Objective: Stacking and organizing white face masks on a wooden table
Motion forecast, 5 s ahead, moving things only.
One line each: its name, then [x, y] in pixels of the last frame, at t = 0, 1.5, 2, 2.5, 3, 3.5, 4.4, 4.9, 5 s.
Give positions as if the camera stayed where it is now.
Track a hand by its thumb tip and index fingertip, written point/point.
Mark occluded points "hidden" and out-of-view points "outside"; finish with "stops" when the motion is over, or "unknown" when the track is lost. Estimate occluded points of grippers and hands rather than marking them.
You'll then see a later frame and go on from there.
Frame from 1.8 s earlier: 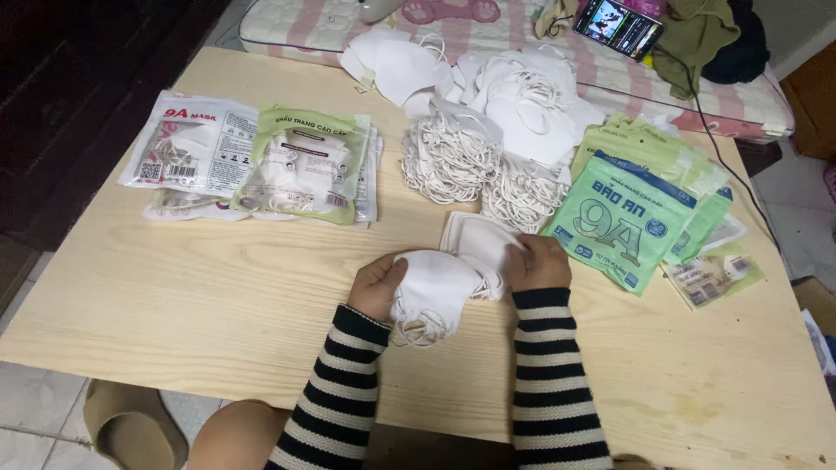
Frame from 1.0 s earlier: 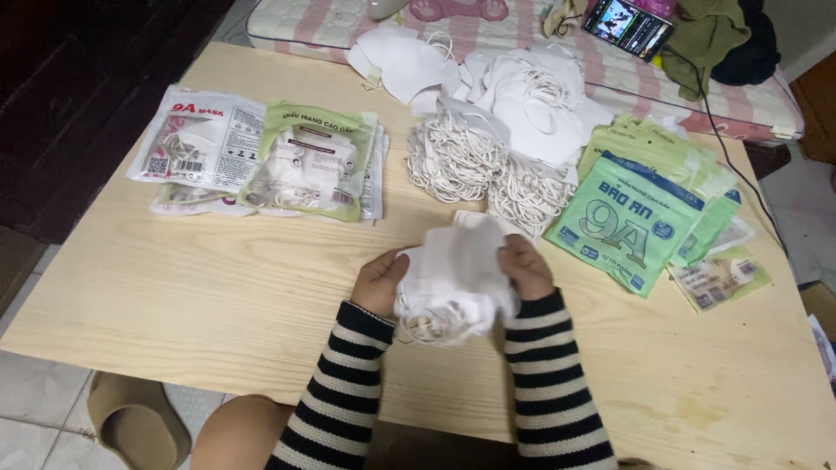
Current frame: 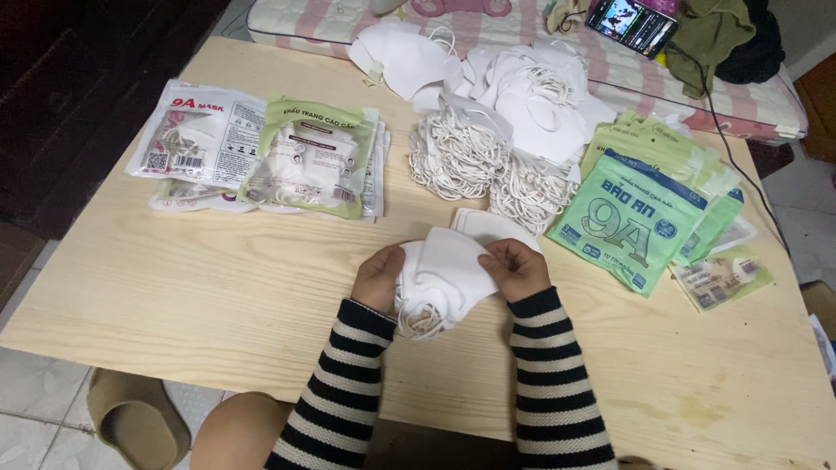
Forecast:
white face mask: hidden hidden hidden [488, 238] [506, 229] [441, 276] hidden hidden hidden
white face mask: hidden hidden hidden hidden hidden hidden [505, 234] [443, 268] [441, 268]
left hand: [400, 247]/[411, 246] [403, 242]/[415, 235] [401, 249]/[412, 236] [409, 257]/[409, 227] [407, 257]/[418, 247] [417, 252]/[423, 251] [395, 245]/[394, 229] [399, 249]/[413, 252] [401, 250]/[414, 254]
right hand: [481, 257]/[487, 249] [466, 272]/[471, 262] [486, 253]/[486, 251] [505, 247]/[529, 225] [547, 229]/[550, 228] [471, 259]/[472, 253] [550, 229]/[563, 228] [482, 244]/[488, 237] [481, 242]/[486, 237]

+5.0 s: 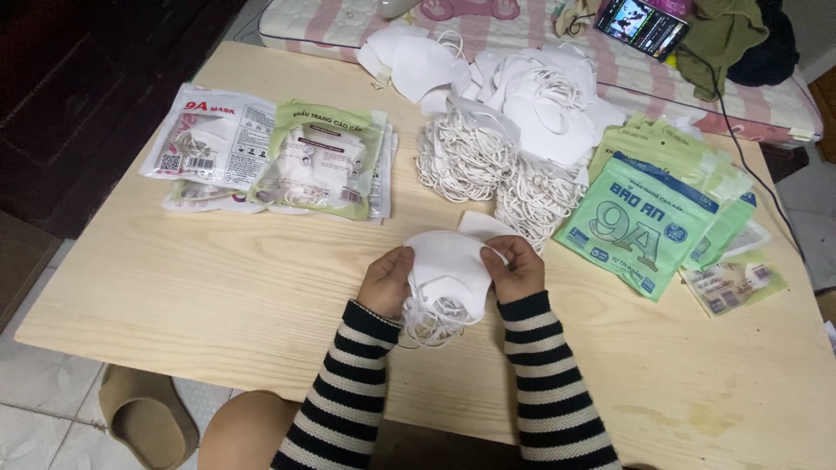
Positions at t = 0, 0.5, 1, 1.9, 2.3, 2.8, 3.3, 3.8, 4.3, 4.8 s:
stack of white face masks: [441, 287] [437, 280] [436, 285] [438, 288] [436, 290] [437, 290] [397, 240] [434, 277] [425, 272] [439, 281]
small pile of white face masks: hidden hidden hidden hidden hidden hidden [441, 296] [502, 252] [502, 247] [501, 241]
white face mask: hidden [493, 240] [497, 242] [446, 270] [468, 262] hidden hidden hidden hidden hidden
white face mask: hidden hidden hidden hidden hidden hidden hidden hidden [489, 255] [443, 276]
left hand: [408, 252]/[421, 256] [405, 248]/[416, 244] [405, 249]/[413, 241] [410, 249]/[421, 247] [412, 255]/[407, 225] [412, 251]/[420, 251] [353, 235]/[360, 231] [403, 251]/[417, 244] [401, 247]/[415, 246] [414, 247]/[427, 241]
right hand: [487, 245]/[493, 240] [520, 244]/[528, 243] [533, 240]/[538, 238] [484, 255]/[490, 250] [502, 248]/[507, 242] [487, 246]/[491, 245] [438, 290]/[452, 250] [529, 251]/[542, 236] [527, 241]/[536, 237] [473, 259]/[477, 257]

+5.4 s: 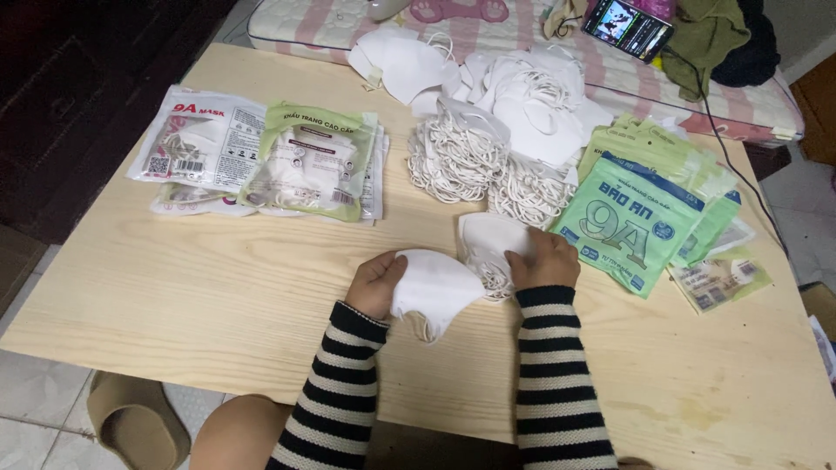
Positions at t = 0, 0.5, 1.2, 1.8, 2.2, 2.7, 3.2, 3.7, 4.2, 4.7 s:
white face mask: hidden [502, 236] [436, 273] [436, 267] [432, 273] hidden hidden hidden hidden hidden
white face mask: hidden hidden hidden hidden hidden hidden [496, 239] [434, 278] hidden hidden
left hand: [406, 256]/[418, 254] [392, 248]/[403, 245] [398, 248]/[413, 250] [392, 246]/[406, 248] [395, 240]/[412, 245] [403, 255]/[407, 228] [407, 264]/[418, 253] [406, 250]/[414, 250] stops
right hand: [510, 255]/[532, 228] [539, 230]/[557, 228] [464, 251]/[473, 248] [475, 245]/[481, 243] [464, 255]/[469, 254] [512, 238]/[537, 222] [537, 232]/[538, 227] [464, 255]/[465, 249] [507, 255]/[531, 237] [526, 240]/[531, 231]

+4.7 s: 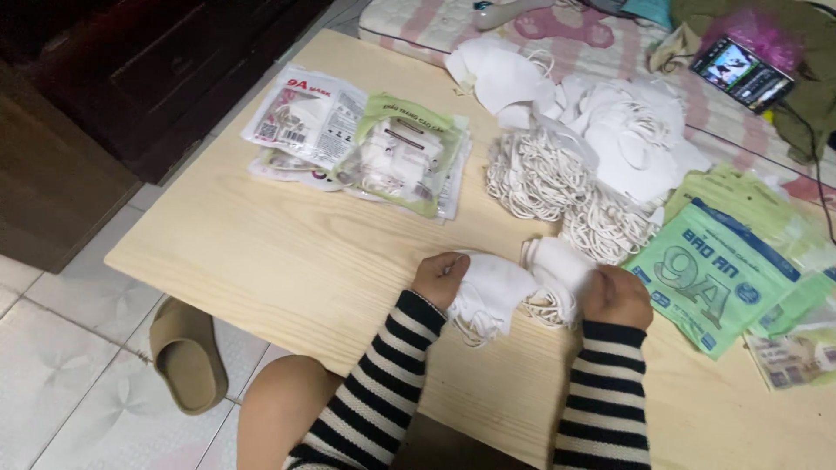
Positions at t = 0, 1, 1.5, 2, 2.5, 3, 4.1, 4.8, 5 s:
stack of white face masks: [489, 295] [493, 305] [489, 304] [491, 304] [489, 303] [483, 302] [493, 301] [489, 302] [497, 314]
white face mask: hidden [557, 270] [562, 269] [503, 295] [495, 290] hidden hidden hidden hidden
white face mask: hidden hidden hidden hidden hidden hidden [554, 270] [583, 272] [529, 286]
left hand: [466, 257]/[472, 259] [477, 271]/[479, 264] [467, 273]/[483, 268] [462, 240]/[477, 269] [465, 242]/[475, 271] [471, 261]/[470, 260] [477, 273]/[483, 245] [471, 276]/[482, 271] [478, 258]/[492, 270]
right hand: [594, 272]/[601, 263] [567, 282]/[595, 266] [600, 272]/[607, 274] [528, 284]/[535, 274] [529, 280]/[532, 273] [568, 286]/[593, 270] [565, 278]/[598, 259] [636, 269]/[647, 271] [575, 270]/[586, 265]

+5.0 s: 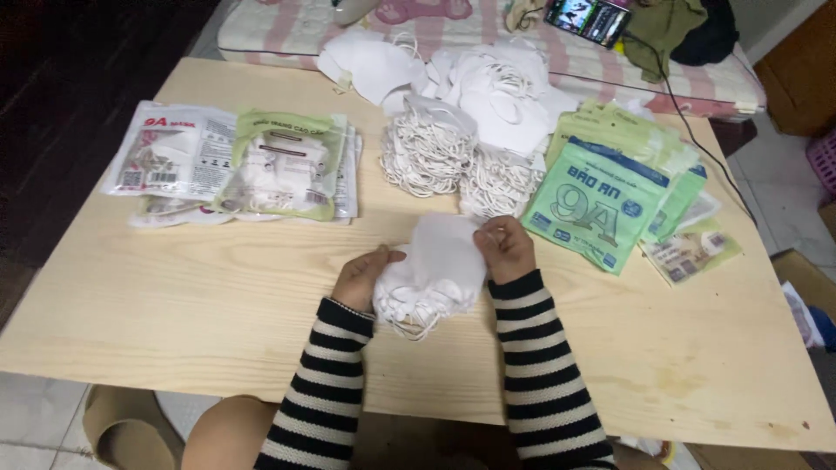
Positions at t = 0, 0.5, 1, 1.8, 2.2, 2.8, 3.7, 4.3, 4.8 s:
stack of white face masks: [418, 294] [409, 290] [420, 290] [417, 289] [422, 293] [419, 300] [440, 283] [451, 266] [458, 261]
white face mask: [444, 258] [455, 245] [424, 279] hidden hidden hidden hidden hidden hidden
white face mask: hidden hidden hidden [489, 218] [432, 272] [454, 250] hidden hidden hidden
left hand: [385, 247]/[403, 254] [383, 251]/[392, 255] [398, 257]/[397, 258] [389, 275]/[394, 265] [388, 265]/[392, 264] [392, 269]/[394, 265] [430, 270]/[390, 224] [446, 263]/[409, 211] [445, 254]/[454, 239]
right hand: [480, 231]/[488, 225] [494, 222]/[502, 218] [463, 239]/[469, 233] [508, 214]/[524, 205] [447, 258]/[455, 234] [487, 228]/[492, 226] [440, 262]/[452, 224] [491, 233]/[504, 216] [537, 173]/[553, 155]

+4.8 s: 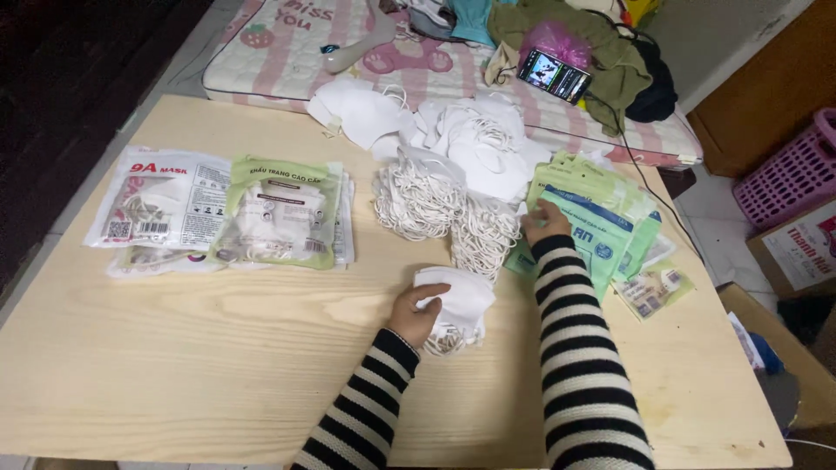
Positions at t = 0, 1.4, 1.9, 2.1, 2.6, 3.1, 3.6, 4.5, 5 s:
stack of white face masks: [453, 305] [438, 304] [437, 302] [445, 293] [458, 313] [440, 329] [453, 306] [451, 325] [449, 334]
white face mask: hidden [507, 351] [502, 357] [520, 299] [474, 302] hidden hidden hidden hidden
left hand: [440, 299]/[448, 284] [428, 300]/[437, 286] [424, 296]/[434, 283] [431, 303]/[445, 284] [446, 302]/[446, 298] [426, 307]/[411, 272] [389, 280]/[418, 275] [405, 291]/[424, 273] [412, 281]/[437, 284]
right hand: [521, 219]/[534, 201] [524, 293]/[532, 285] [499, 333]/[506, 322] [532, 291]/[543, 284] [505, 299]/[508, 284] [461, 344]/[462, 307] [475, 328]/[468, 302] [449, 354]/[455, 308] [458, 361]/[461, 326]

